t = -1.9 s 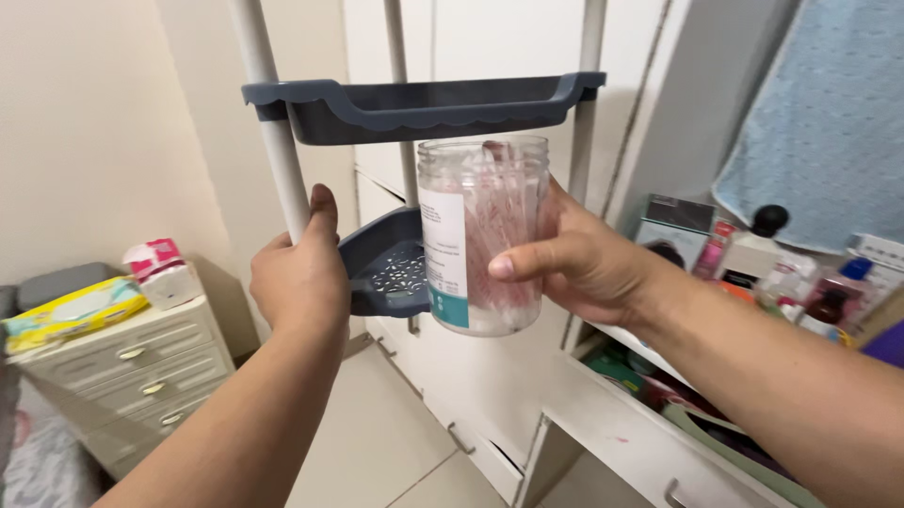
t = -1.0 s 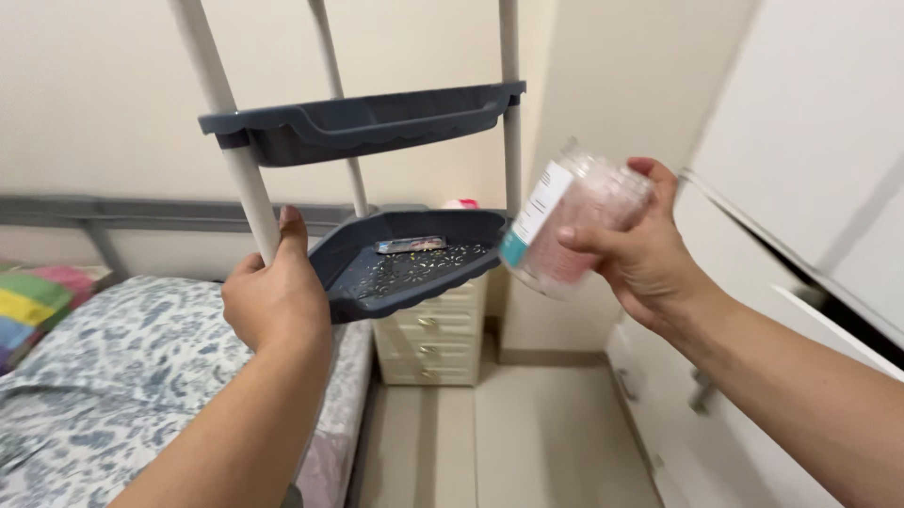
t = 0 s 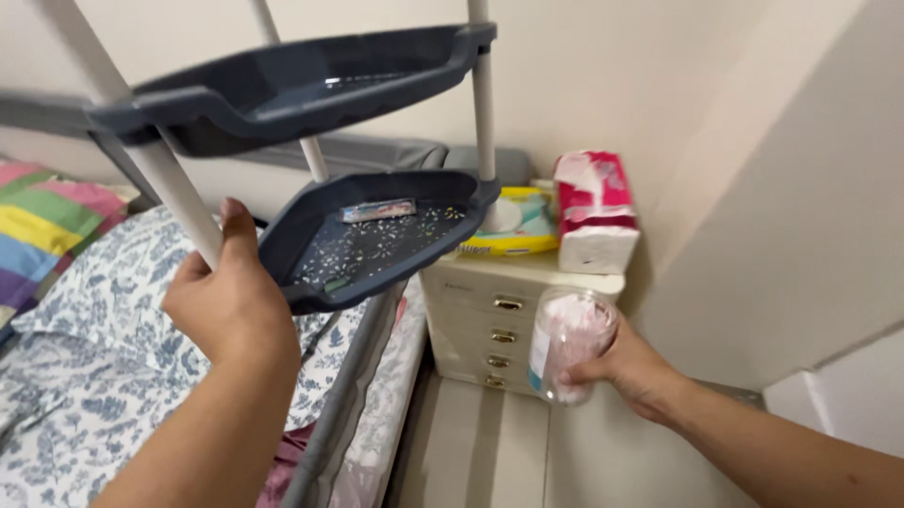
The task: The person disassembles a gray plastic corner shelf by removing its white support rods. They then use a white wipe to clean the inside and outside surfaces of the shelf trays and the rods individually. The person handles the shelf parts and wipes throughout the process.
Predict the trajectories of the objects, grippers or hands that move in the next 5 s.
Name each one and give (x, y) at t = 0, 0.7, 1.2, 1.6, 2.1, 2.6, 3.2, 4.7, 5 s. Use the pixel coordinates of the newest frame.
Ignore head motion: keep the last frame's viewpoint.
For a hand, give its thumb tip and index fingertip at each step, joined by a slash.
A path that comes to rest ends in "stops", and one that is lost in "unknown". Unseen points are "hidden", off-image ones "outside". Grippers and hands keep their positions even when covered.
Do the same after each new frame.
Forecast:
gray corner shelf with white rods: (304, 102) (356, 231) (361, 232) (364, 233) (374, 235) (368, 235) (372, 237) outside outside
clear plastic jar: (571, 346) (524, 365) (517, 438) (518, 446) (559, 387) (585, 392) (525, 443) (875, 423) hidden
bunch of pink and white packets: (578, 339) (525, 361) (518, 436) (525, 448) (557, 388) (547, 383) (553, 380) hidden hidden
cream drawer with gold handle: (503, 336) (514, 345) (516, 392) (504, 403) (504, 403) (504, 403) (496, 403) (520, 355) (520, 355)
small flat colorful packet: (379, 212) (371, 226) (372, 226) (376, 226) (386, 227) (381, 227) (384, 232) (620, 136) outside
small green binder clip: hidden hidden hidden hidden hidden hidden hidden (505, 220) (812, 369)
left hand: (231, 199)/(257, 238) (251, 225)/(265, 244) (250, 215)/(268, 239) (253, 216)/(267, 236) (261, 216)/(276, 246) (255, 213)/(264, 242) (264, 216)/(273, 236) (416, 45)/(427, 134) (768, 89)/(700, 208)
right hand: (566, 379)/(568, 307) (522, 387)/(530, 336) (513, 468)/(523, 404) (521, 456)/(515, 409) (558, 361)/(550, 381) (575, 358)/(569, 384) (529, 450)/(514, 396) (843, 459)/outside unknown

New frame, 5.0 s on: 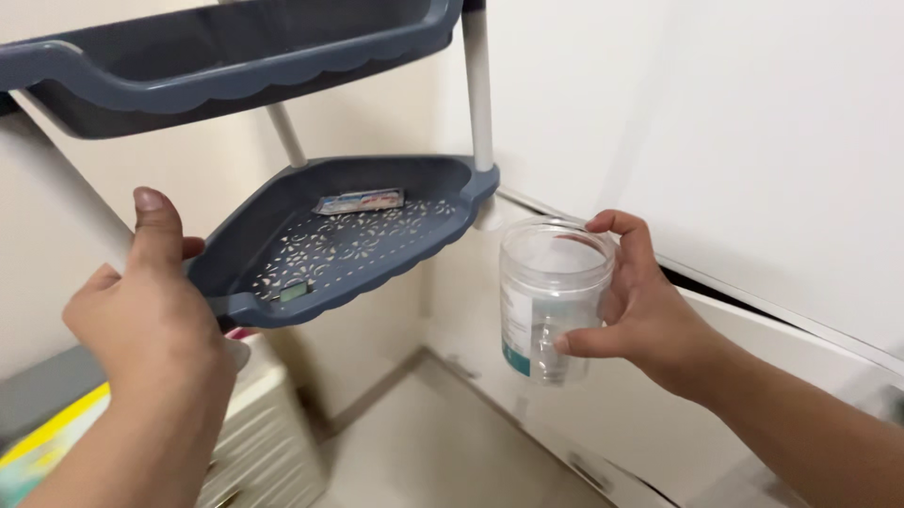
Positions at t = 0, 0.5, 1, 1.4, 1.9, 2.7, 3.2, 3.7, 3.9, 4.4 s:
gray corner shelf with white rods: (247, 73) (876, 35) outside outside outside outside outside (800, 109) (553, 252) outside
white support rod: hidden outside hidden outside outside outside outside outside outside (133, 126)
clear plastic jar: (555, 301) outside outside outside outside outside outside hidden hidden hidden
small printed drinking glass: hidden hidden hidden hidden outside outside outside (819, 316) (691, 320) (439, 401)
small flat colorful packet: (359, 202) (893, 263) outside outside outside outside outside (787, 319) (640, 419) outside
small green binder clip: (292, 294) (723, 343) outside outside outside outside outside (824, 489) outside outside
left hand: (146, 191)/(181, 254) (655, 176)/(633, 265) outside outside outside/(891, 194) outside outside (893, 473)/outside outside unknown
right hand: (552, 344)/(575, 220) outside outside outside outside outside outside (827, 286)/(813, 281) (721, 302)/(706, 305) (453, 400)/(439, 387)

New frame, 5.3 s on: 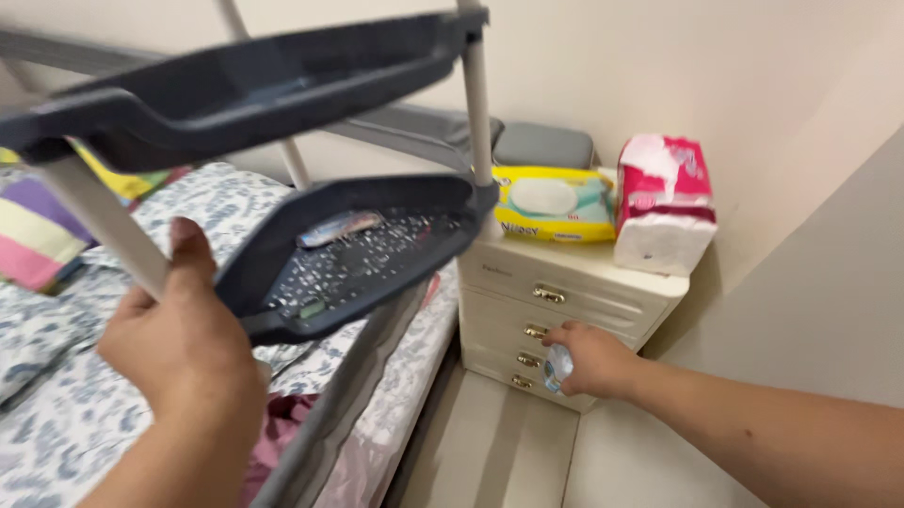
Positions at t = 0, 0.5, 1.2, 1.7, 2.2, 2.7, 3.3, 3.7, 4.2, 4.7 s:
gray corner shelf with white rods: (261, 96) (379, 220) (367, 219) (360, 229) (369, 234) (368, 230) (370, 233) (366, 229) (410, 76) outside
white support rod: (468, 6) hidden hidden hidden hidden hidden hidden hidden outside hidden
cream drawer with gold handle: (538, 332) (540, 325) (525, 356) (524, 395) (524, 395) (524, 395) (527, 370) (535, 325) (529, 345) (529, 345)
small printed drinking glass: (558, 367) (526, 343) (513, 377) (482, 313) (498, 337) (485, 326) (485, 326) hidden hidden hidden
small flat colorful packet: (339, 229) (376, 225) (366, 244) (358, 249) (360, 246) (364, 246) (367, 253) (370, 247) (442, 223) (693, 206)
small green binder clip: (312, 309) (366, 283) (354, 298) (347, 302) (349, 299) (351, 299) (354, 305) (353, 304) (402, 303) (693, 345)
left hand: (181, 217)/(209, 259) (293, 212)/(301, 243) (282, 231)/(293, 259) (274, 240)/(287, 271) (281, 235)/(292, 263) (281, 234)/(293, 267) (285, 236)/(298, 270) (280, 233)/(295, 265) (306, 194)/(324, 242) (650, 92)/(610, 189)
right hand: (568, 390)/(547, 343) (540, 365)/(522, 334) (533, 413)/(508, 375) (490, 321)/(503, 302) (507, 357)/(505, 332) (509, 342)/(513, 340) (530, 385)/(517, 373) (542, 355)/(528, 319) (594, 239)/(569, 223) (800, 226)/(762, 196)

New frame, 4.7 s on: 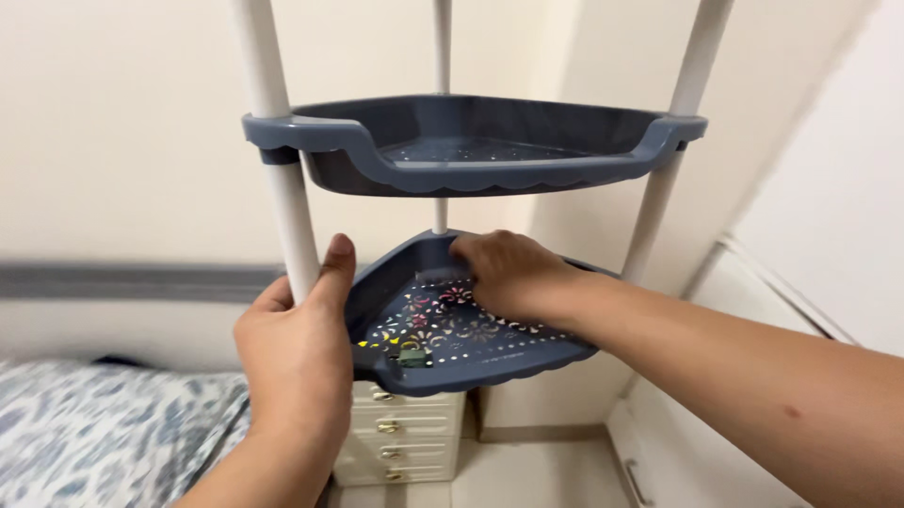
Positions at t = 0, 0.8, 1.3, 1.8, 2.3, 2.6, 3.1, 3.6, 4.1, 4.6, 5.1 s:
gray corner shelf with white rods: (473, 148) outside hidden hidden hidden hidden hidden outside outside outside outside
white support rod: (702, 56) hidden hidden hidden hidden hidden hidden hidden outside hidden hidden
small flat colorful packet: (449, 274) outside hidden hidden hidden hidden hidden hidden hidden hidden hidden
small green binder clip: (412, 358) outside hidden hidden hidden hidden hidden hidden hidden hidden hidden
left hand: (340, 234)/(349, 283) outside unknown
right hand: (480, 275)/(463, 262) outside unknown

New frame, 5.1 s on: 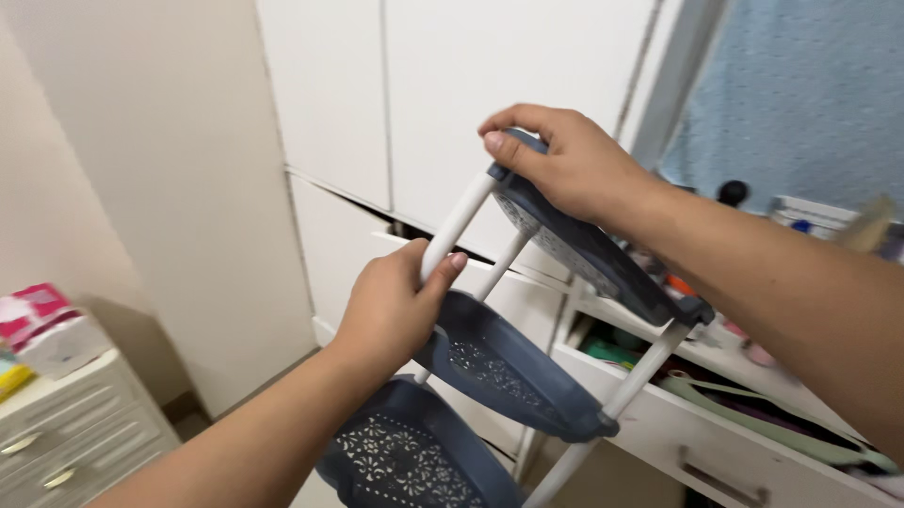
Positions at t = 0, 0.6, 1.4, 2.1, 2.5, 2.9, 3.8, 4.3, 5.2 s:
gray corner shelf with white rods: (508, 370) (548, 364) (480, 433) (470, 424) (432, 370) (486, 431) (462, 408) (531, 424) (284, 352)
gray triangular shelf tray: (593, 247) (574, 206) (444, 253) (381, 234) (297, 287) (357, 286) (457, 242) (440, 247) (0, 362)
white support rod: (646, 371) (703, 308) (520, 293) (466, 282) (458, 280) (494, 339) (513, 296) (563, 308) (317, 252)
left hand: (461, 253)/(434, 284) (430, 268)/(424, 314) (446, 244)/(431, 251) (368, 232)/(366, 248) (347, 231)/(349, 230) (369, 261)/(372, 264) (467, 232)/(439, 259) (452, 191)/(428, 222) outside
right hand: (493, 141)/(489, 139) (700, 226)/(690, 253) (475, 232)/(462, 243) (415, 249)/(408, 209) (448, 227)/(441, 219) (427, 290)/(420, 303) (489, 240)/(478, 270) (523, 262)/(543, 281) (265, 212)/(284, 245)

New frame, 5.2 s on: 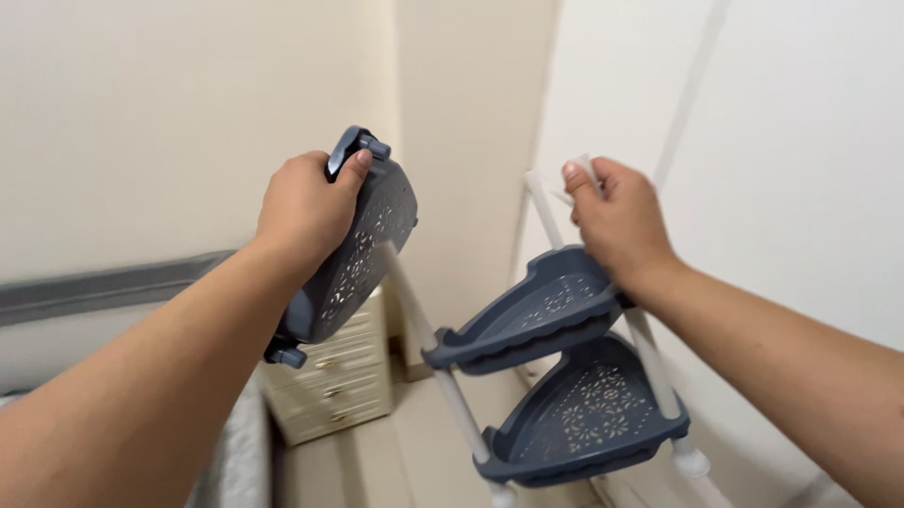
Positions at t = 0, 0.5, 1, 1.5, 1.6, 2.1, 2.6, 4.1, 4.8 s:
gray corner shelf with white rods: (544, 313) (399, 247) (304, 152) (232, 144) (217, 152) (206, 161) (220, 185) (237, 200) (234, 202)
gray triangular shelf tray: (353, 251) (176, 278) (126, 271) (236, 276) (236, 275) (237, 283) (206, 244) (206, 244) hidden
white support rod: (607, 219) (449, 167) (346, 88) (275, 110) (260, 122) (234, 151) (237, 175) (330, 194) (312, 195)
left hand: (363, 154)/(344, 195) (197, 208)/(182, 211) (178, 270)/(186, 255) (217, 293)/(223, 294) (218, 290)/(225, 292) (229, 310)/(235, 303) (272, 223)/(217, 215) (300, 175)/(294, 160) (294, 153)/(295, 152)
right hand: (568, 164)/(571, 202) (422, 122)/(426, 150) (325, 40)/(331, 68) (264, 77)/(269, 96) (250, 93)/(253, 109) (227, 136)/(230, 146) (218, 170)/(226, 176) (316, 181)/(316, 190) (293, 182)/(294, 191)

